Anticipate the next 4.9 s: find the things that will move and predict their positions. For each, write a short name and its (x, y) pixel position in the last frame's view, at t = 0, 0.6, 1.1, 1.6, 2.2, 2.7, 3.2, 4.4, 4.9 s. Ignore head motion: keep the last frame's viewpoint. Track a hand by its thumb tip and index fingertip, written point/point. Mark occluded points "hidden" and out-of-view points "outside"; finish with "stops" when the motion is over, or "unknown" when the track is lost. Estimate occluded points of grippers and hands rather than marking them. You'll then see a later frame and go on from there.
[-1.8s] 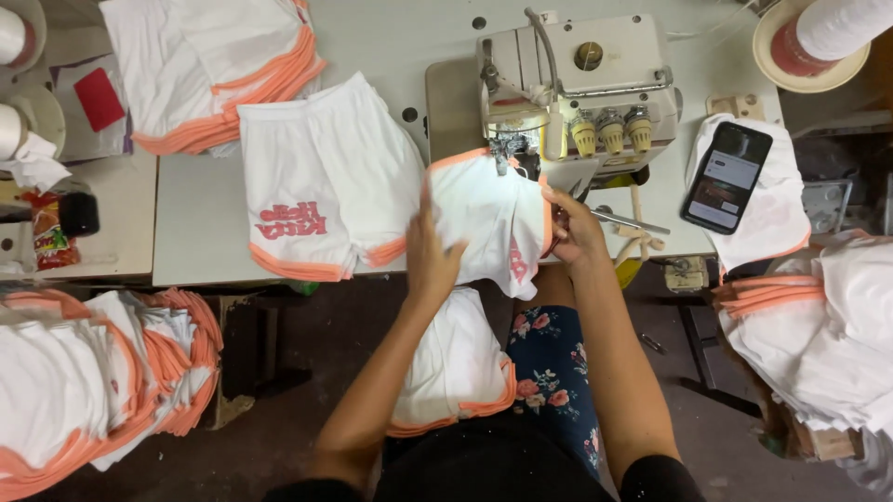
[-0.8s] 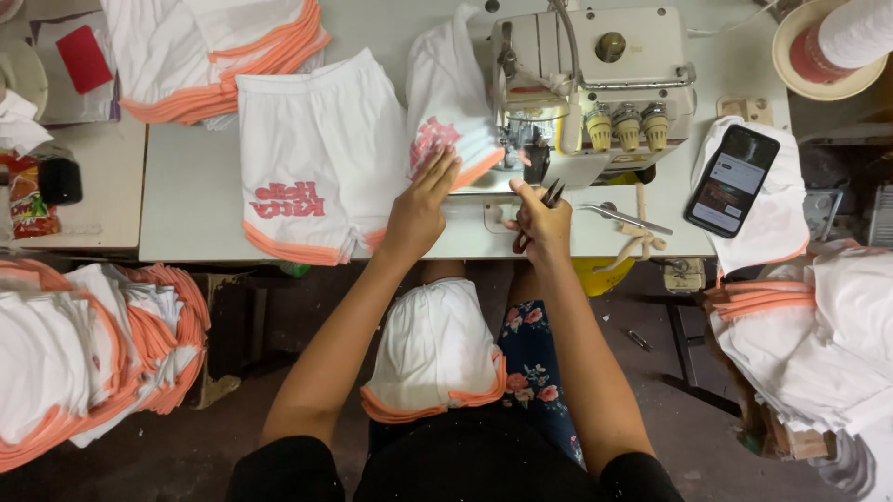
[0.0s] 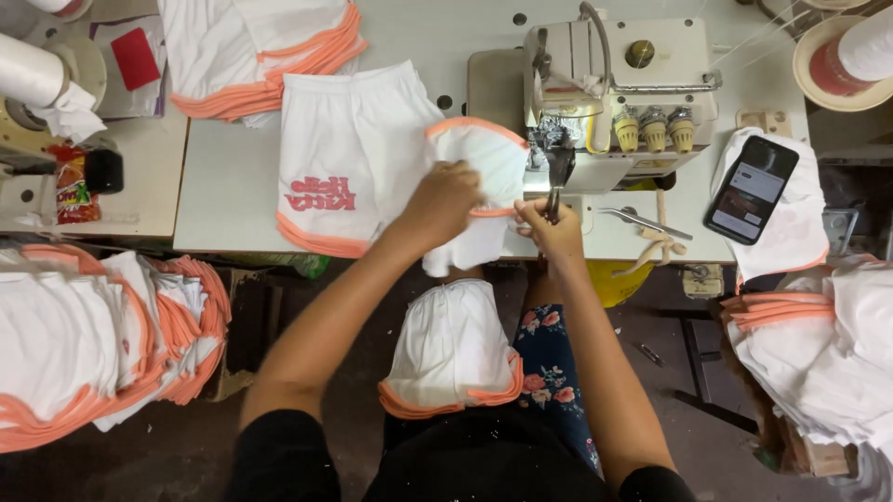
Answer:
thread snips: (553, 208) (581, 222) (553, 202) (524, 181) (526, 198) (434, 235) (499, 381) hidden (479, 295)
white shorts with orange trim: (477, 188) (503, 197) (485, 187) (474, 220) (357, 263) (319, 175) (361, 145) stops
white shorts with orange trim: (452, 346) (452, 346) (452, 346) (452, 346) (452, 346) (452, 346) (450, 345) (457, 324) (460, 319)
left hand: (467, 208)/(475, 212) (526, 172)/(525, 145) (487, 159)/(492, 121) (481, 173)/(474, 166) (297, 207)/(294, 205) (284, 237)/(292, 229) (426, 405)/(432, 404) (429, 311)/(431, 329) (435, 306)/(430, 305)
right hand: (517, 200)/(521, 206) (556, 207)/(560, 210) (519, 224)/(520, 216) (519, 190)/(516, 174) (491, 198)/(482, 184) (425, 224)/(402, 213) (490, 397)/(483, 391) (474, 316)/(473, 313) (469, 303)/(469, 300)

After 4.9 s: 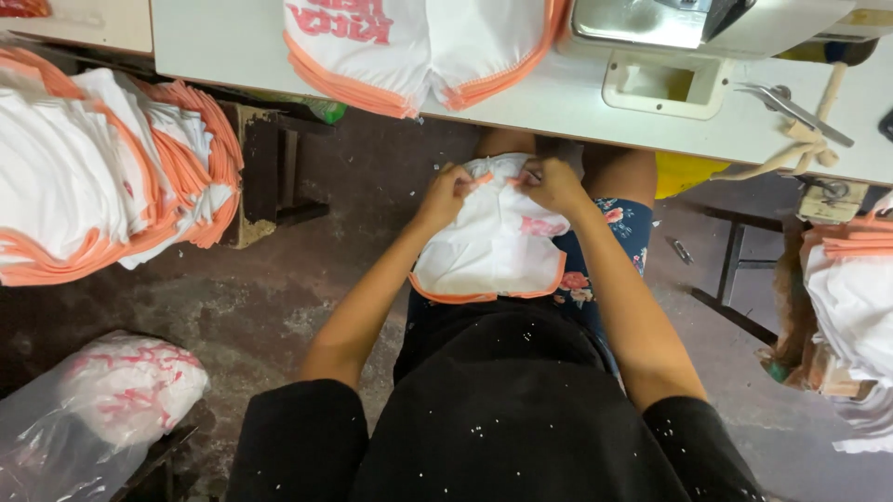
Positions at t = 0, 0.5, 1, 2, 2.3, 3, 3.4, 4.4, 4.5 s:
thread snips: (532, 177) (583, 185) (760, 156) (753, 93) (760, 83) (757, 75) (743, 85) (761, 97) (759, 92)
white shorts with orange trim: (500, 199) (511, 202) (569, 135) (598, 72) (593, 63) (588, 64) outside outside outside
left hand: (478, 184)/(471, 182) (495, 181)/(488, 173) (653, 49)/(643, 33) outside outside (717, 29)/outside (527, 20)/outside outside outside
right hand: (518, 186)/(519, 181) (548, 193)/(554, 184) (676, 145)/(694, 141) (705, 69)/(715, 64) (713, 58)/(721, 55) (721, 43)/(711, 49) (705, 53)/(698, 59) (727, 55)/(708, 99) (726, 58)/(702, 96)

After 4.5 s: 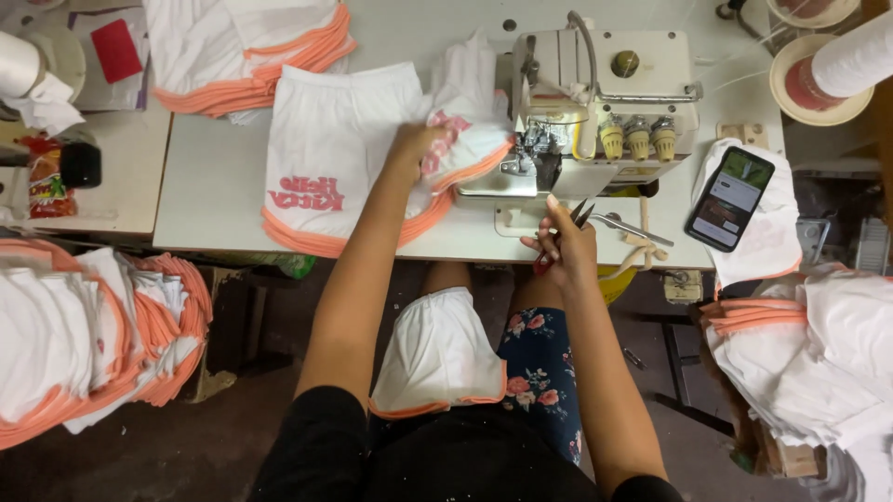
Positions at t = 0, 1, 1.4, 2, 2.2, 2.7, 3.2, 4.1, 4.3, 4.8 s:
thread snips: (576, 218) (569, 228) (549, 209) (517, 179) (522, 188) (516, 200) (415, 237) (522, 331) (534, 335) (535, 329)
white shorts with orange trim: (465, 119) (490, 208) (464, 189) (473, 227) (473, 239) (379, 270) (338, 157) (323, 158) stops
left hand: (450, 133)/(441, 132) (515, 183)/(512, 151) (490, 133)/(500, 97) (466, 177)/(461, 167) (478, 201)/(472, 193) (305, 209)/(298, 208) (269, 237)/(283, 224) (485, 168)/(504, 166) (482, 151)/(491, 133) (488, 129)/(488, 118)
right hand: (549, 200)/(545, 223) (548, 215)/(548, 214) (501, 177)/(495, 167) (519, 192)/(513, 172) (512, 192)/(506, 182) (471, 202)/(474, 191) (408, 235)/(392, 224) (501, 328)/(497, 328) (512, 332)/(510, 333) (522, 320)/(509, 328)

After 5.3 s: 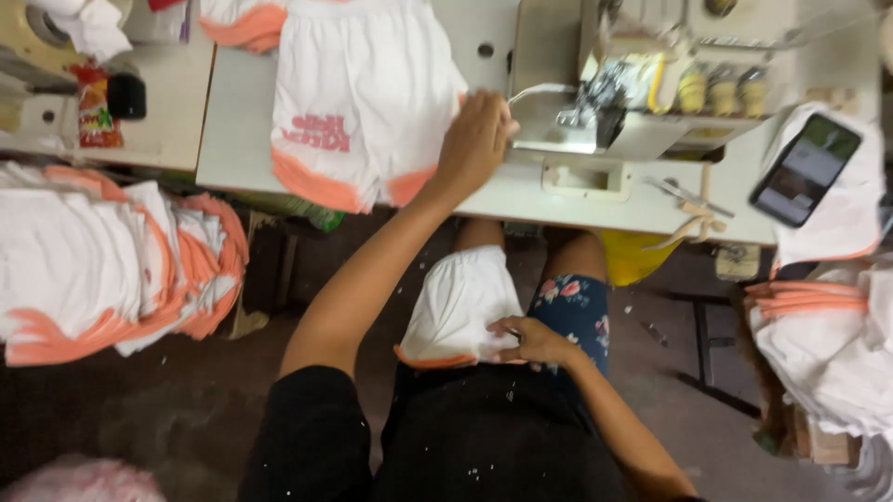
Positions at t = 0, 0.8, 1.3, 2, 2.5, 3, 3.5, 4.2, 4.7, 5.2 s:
thread snips: (513, 335) (512, 287) (509, 288) (525, 275) (618, 229) (640, 196) (642, 190) (637, 180) (642, 176) (622, 184)
white shorts with orange trim: (460, 310) (466, 297) (467, 297) (473, 290) (511, 231) (543, 187) (544, 173) (539, 175) (546, 171) (537, 82)
left hand: (512, 120)/(502, 127) (444, 281)/(444, 272) (454, 284)/(459, 283) (466, 270)/(465, 263) (526, 176)/(522, 170) (580, 159)/(580, 136) (561, 130)/(570, 97) (532, 119)/(530, 122) (554, 156)/(513, 102) (560, 169)/(583, 153)
right hand: (496, 358)/(489, 329) (493, 297)/(497, 286) (491, 295)/(491, 283) (505, 286)/(504, 278) (567, 233)/(586, 232) (598, 187)/(602, 186) (604, 174)/(610, 174) (604, 163)/(602, 167) (611, 160)/(609, 168) (586, 169)/(589, 178)

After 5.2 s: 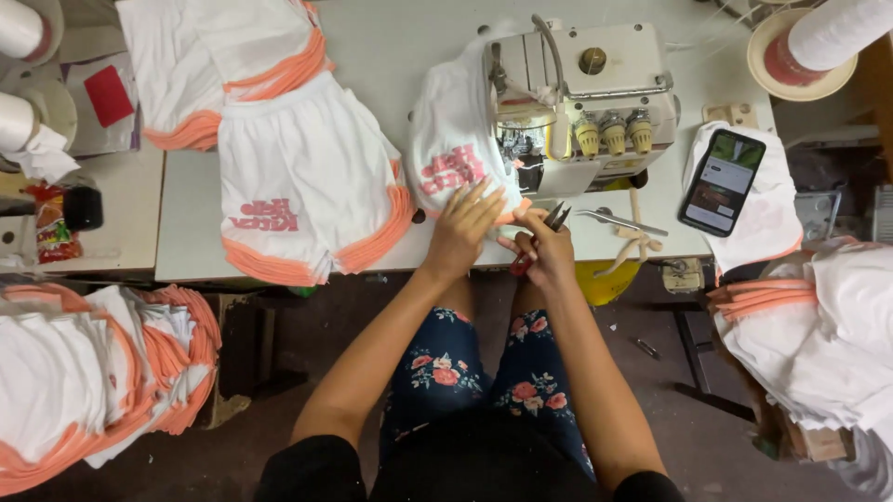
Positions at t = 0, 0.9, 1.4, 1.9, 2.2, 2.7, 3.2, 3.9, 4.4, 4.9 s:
thread snips: (553, 220) (548, 222) (524, 218) (552, 229) (474, 178) (502, 213) (518, 244) (377, 247) (443, 296) (499, 277)
white shorts with orange trim: (460, 139) (440, 133) (457, 220) (479, 211) (447, 194) (457, 229) (450, 277) (224, 162) hidden hidden
stack of printed white and orange shorts: (310, 184) (310, 184) (310, 184) (310, 184) (310, 184) (310, 184) (310, 184) (310, 184) (324, 185) outside
left hand: (491, 216)/(508, 199) (420, 115)/(413, 119) (478, 188)/(487, 166) (499, 190)/(494, 160) (479, 146)/(487, 108) (459, 200)/(442, 162) (457, 259)/(452, 248) (137, 255)/(138, 252) (257, 218)/(284, 222) outside
right hand: (518, 211)/(523, 218) (538, 207)/(518, 217) (488, 209)/(497, 216) (534, 222)/(540, 219) (464, 172)/(473, 180) (495, 226)/(491, 203) (499, 246)/(495, 214) (342, 222)/(331, 223) (423, 299)/(415, 292) (478, 281)/(478, 279)

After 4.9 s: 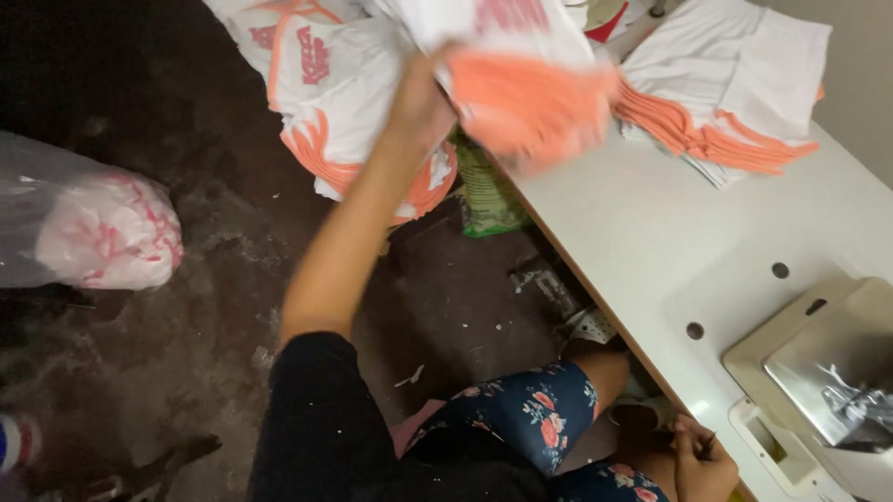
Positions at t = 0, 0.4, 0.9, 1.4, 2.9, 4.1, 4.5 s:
thread snips: (705, 448) (667, 436) (708, 445) (719, 409) (657, 463) (591, 475) (639, 452)
stack of printed white and orange shorts: (509, 70) (313, 46) (332, 76) (350, 99) stops
stack of white and orange shorts: (723, 86) (723, 86) (723, 86) (737, 77) (568, 342) (681, 449) (681, 449)
left hand: (464, 48)/(465, 42) (342, 83)/(343, 72) (366, 145)/(320, 156) (751, 183)/(800, 126) (609, 311)/(604, 275) (528, 429)/(531, 423) (582, 375)/(582, 377)
right hand: (682, 426)/(681, 423) (646, 423)/(643, 416) (690, 423)/(691, 419) (710, 407)/(721, 395) (650, 444)/(622, 433) (569, 479)/(566, 463) (621, 444)/(628, 437)

